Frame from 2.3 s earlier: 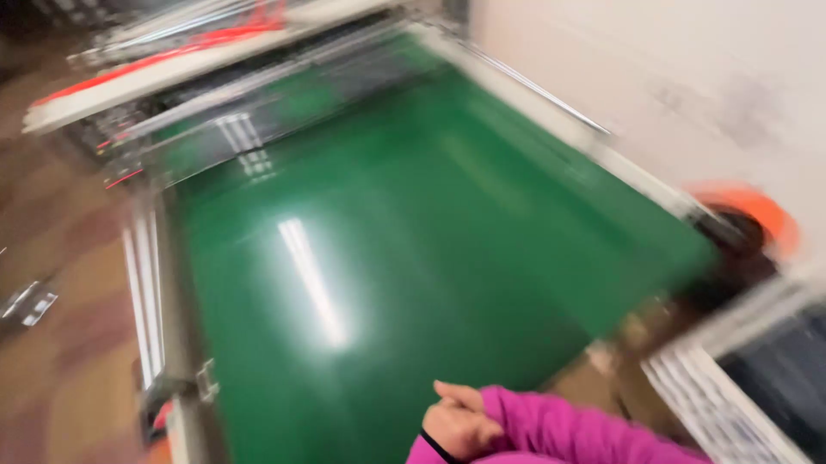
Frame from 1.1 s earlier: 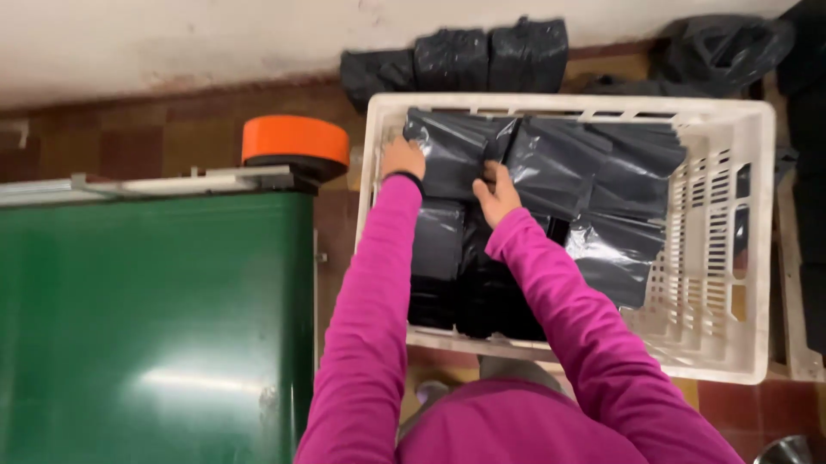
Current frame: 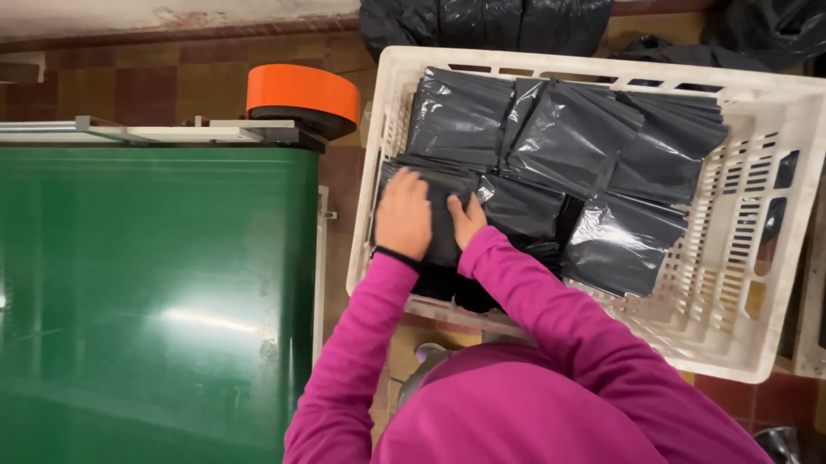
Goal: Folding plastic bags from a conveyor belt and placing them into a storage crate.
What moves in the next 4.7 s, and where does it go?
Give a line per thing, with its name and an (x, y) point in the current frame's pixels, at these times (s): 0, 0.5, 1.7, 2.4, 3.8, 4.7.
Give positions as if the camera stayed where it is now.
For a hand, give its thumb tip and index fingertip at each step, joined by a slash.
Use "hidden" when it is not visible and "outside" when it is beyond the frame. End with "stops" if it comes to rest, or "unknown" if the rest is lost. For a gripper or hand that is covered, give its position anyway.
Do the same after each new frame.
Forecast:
stack of folded black plastic bags: (435, 206) (422, 195) stops
black plastic bag: outside outside outside outside (191, 300) (165, 323)
left hand: (423, 201)/(415, 174) (478, 193)/(480, 162) (342, 370)/(330, 358) (307, 438)/(261, 426) (162, 326)/(170, 331) (154, 350)/(183, 320)
right hand: (452, 195)/(451, 185) (587, 183)/(608, 179) (395, 263)/(385, 254) (348, 280)/(354, 284) (219, 224)/(219, 209) (163, 253)/(157, 255)

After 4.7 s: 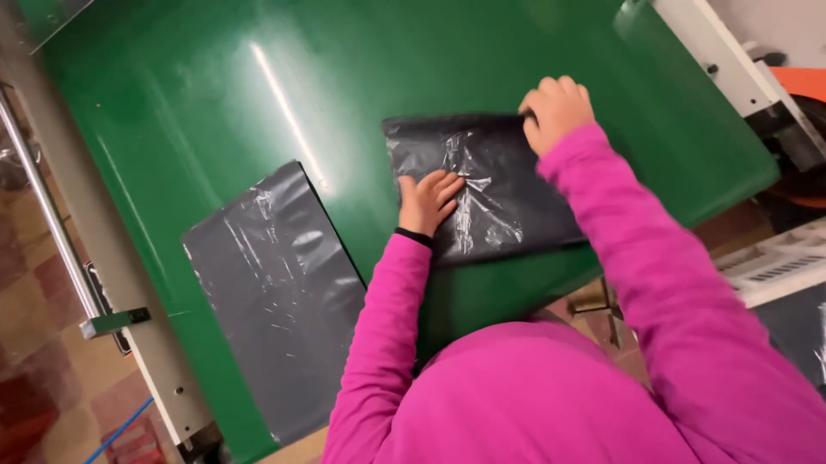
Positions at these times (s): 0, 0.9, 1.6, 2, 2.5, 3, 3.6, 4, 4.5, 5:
black plastic bag: (480, 188) (507, 225) (529, 224) (540, 211) (516, 258) (507, 236) stops
black plastic bag: (277, 299) (277, 299) (277, 299) (277, 299) (289, 325) (309, 313) (282, 297) (285, 274) (287, 274) (264, 317)
left hand: (414, 174)/(448, 171) (454, 274)/(452, 272) (503, 215)/(485, 212) (496, 204)/(485, 197) (362, 411)/(364, 411) (303, 431)/(312, 425) (181, 331)/(205, 325) (217, 279)/(214, 278) (239, 270)/(265, 254) (200, 354)/(196, 325)
right hand: (535, 121)/(530, 117) (499, 289)/(487, 262) (555, 250)/(547, 237) (500, 241)/(506, 222) (475, 317)/(475, 275) (421, 391)/(426, 375) (343, 237)/(333, 241) (294, 206)/(295, 184) (293, 217)/(285, 201) (327, 324)/(312, 323)

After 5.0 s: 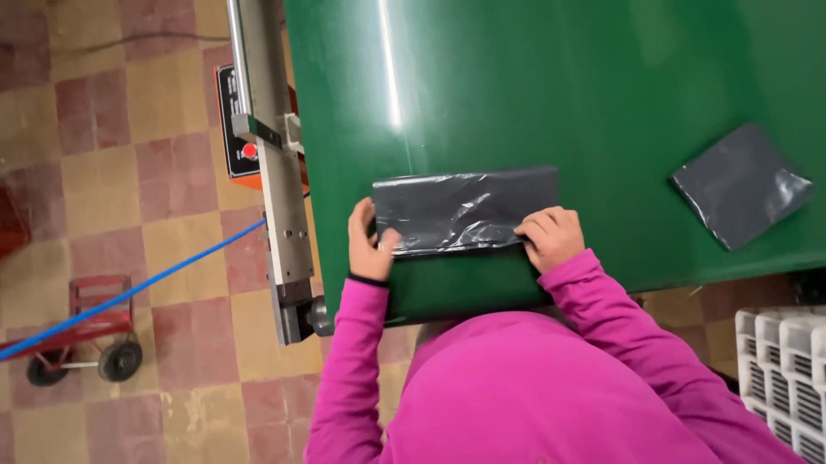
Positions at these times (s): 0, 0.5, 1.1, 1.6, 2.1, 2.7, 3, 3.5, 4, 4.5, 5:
black plastic bag: (741, 186) (741, 186) (741, 186) (725, 196) (727, 175) outside outside hidden hidden hidden hidden
black plastic bag: (466, 211) (510, 213) (511, 207) (739, 203) (751, 179) outside outside hidden hidden hidden hidden
black plastic bag: hidden hidden hidden hidden hidden hidden hidden hidden outside outside (780, 139)
left hand: (386, 231)/(376, 201) (466, 261)/(460, 262) (490, 188)/(471, 179) (694, 167)/(682, 153) (740, 157)/(714, 140) outside outside (681, 294)/(682, 272) (555, 283)/(561, 241) (603, 301)/(639, 251) (713, 263)/(754, 256)
right hand: (526, 238)/(520, 231) (479, 280)/(468, 261) (521, 230)/(522, 227) (743, 217)/(808, 206) (773, 200)/outside outside outside outside (685, 260)/(696, 256) (735, 267)/(712, 262) (772, 307)/(792, 277)

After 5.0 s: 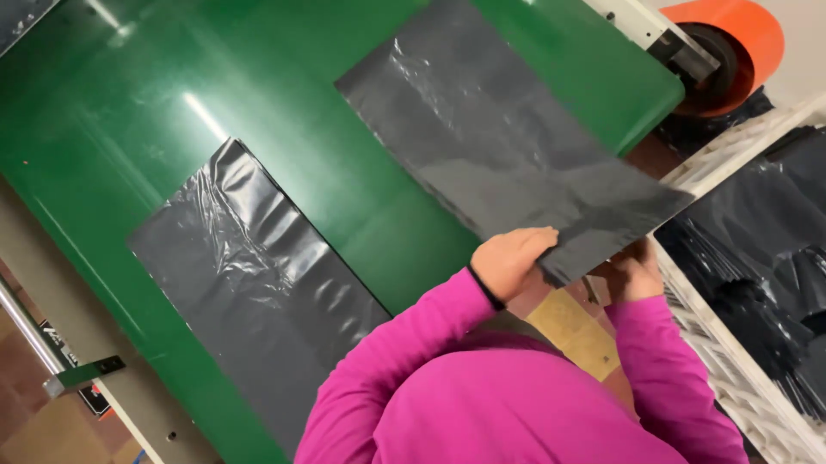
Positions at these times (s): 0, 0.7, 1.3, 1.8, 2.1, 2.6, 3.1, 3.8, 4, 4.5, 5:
black plastic bag: (506, 144) (466, 138) (478, 138) (486, 150) (492, 158) (519, 149) (521, 162) (532, 165) (514, 176) stops
black plastic bag: (256, 290) (256, 290) (256, 290) (256, 290) (256, 290) (256, 290) (256, 290) (256, 290) (293, 287) (303, 292) (260, 343)
left hand: (531, 260)/(552, 242) (384, 120)/(380, 121) (430, 121)/(406, 108) (366, 168)/(404, 158) (450, 216)/(430, 192) (491, 219)/(486, 215) (482, 147)/(471, 156) (440, 251)/(426, 245) (382, 394)/(379, 391) (313, 441)/(326, 438) outside
right hand: (621, 255)/(625, 218) (515, 83)/(525, 61) (490, 70)/(487, 56) (545, 150)/(539, 144) (545, 173)/(539, 166) (505, 222)/(490, 195) (545, 175)/(529, 174) (493, 188)/(486, 148) (484, 238)/(480, 219) (433, 343)/(432, 346) (421, 324)/(411, 317)

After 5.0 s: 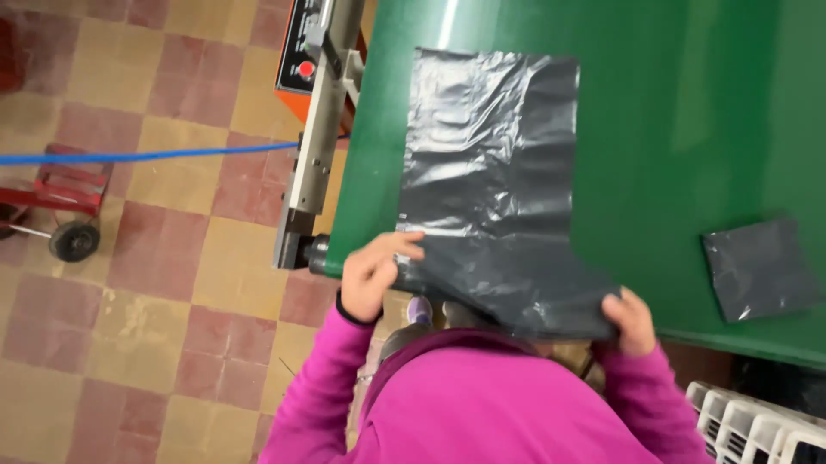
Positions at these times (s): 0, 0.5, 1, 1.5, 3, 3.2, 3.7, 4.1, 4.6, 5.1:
black plastic bag: (760, 268) (760, 268) (760, 268) (760, 268) (760, 268) (760, 268) (765, 247) (825, 285) outside outside
black plastic bag: (493, 193) (486, 160) (483, 157) (493, 156) (539, 187) (664, 219) (728, 236) (749, 247) outside outside
left hand: (396, 262)/(400, 266) (433, 101)/(426, 87) (484, 130)/(479, 114) (393, 121)/(428, 126) (568, 166)/(566, 155) (690, 193)/(693, 179) (765, 218)/(760, 194) (812, 247)/(819, 228) outside outside
right hand: (604, 297)/(588, 284) (562, 91)/(564, 89) (536, 85)/(538, 71) (571, 174)/(571, 166) (557, 214)/(562, 210) (700, 243)/(732, 239) (781, 265)/outside outside outside outside

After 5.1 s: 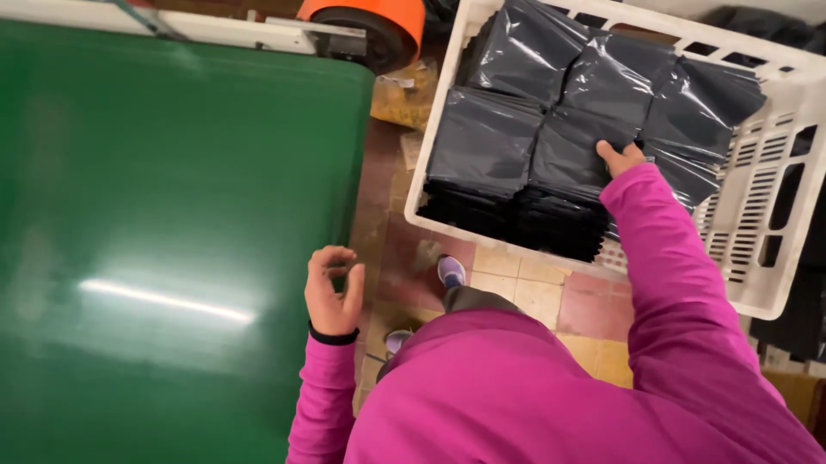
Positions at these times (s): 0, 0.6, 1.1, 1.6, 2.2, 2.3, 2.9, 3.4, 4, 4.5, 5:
black plastic bag: (581, 155) (572, 135) hidden hidden hidden hidden hidden hidden hidden hidden hidden
black plastic bag: (581, 152) (572, 132) hidden hidden hidden hidden hidden hidden hidden hidden hidden
black plastic bag: hidden (51, 174) (223, 213) (180, 303) (234, 250) (236, 252) (207, 268) (202, 311) (192, 318) (241, 283) (249, 299)
left hand: (358, 266)/(345, 251) (324, 306)/(302, 294) (329, 285)/(310, 268) (231, 404)/(226, 389) (139, 277)/(143, 285) (140, 282)/(147, 289) (145, 297)/(166, 280) (157, 360)/(181, 334) (221, 366)/(220, 367) (220, 291)/(255, 300) (211, 333)/(207, 346)
right hand: (602, 138)/(610, 127) (586, 133)/(607, 116) (405, 281)/(394, 279) (353, 257)/(346, 233) (229, 186)/(226, 164) (222, 186)/(214, 157) (184, 203)/(173, 192) (264, 277)/(248, 281) (252, 320)/(228, 318) (301, 299)/(286, 298) (307, 278)/(303, 261)

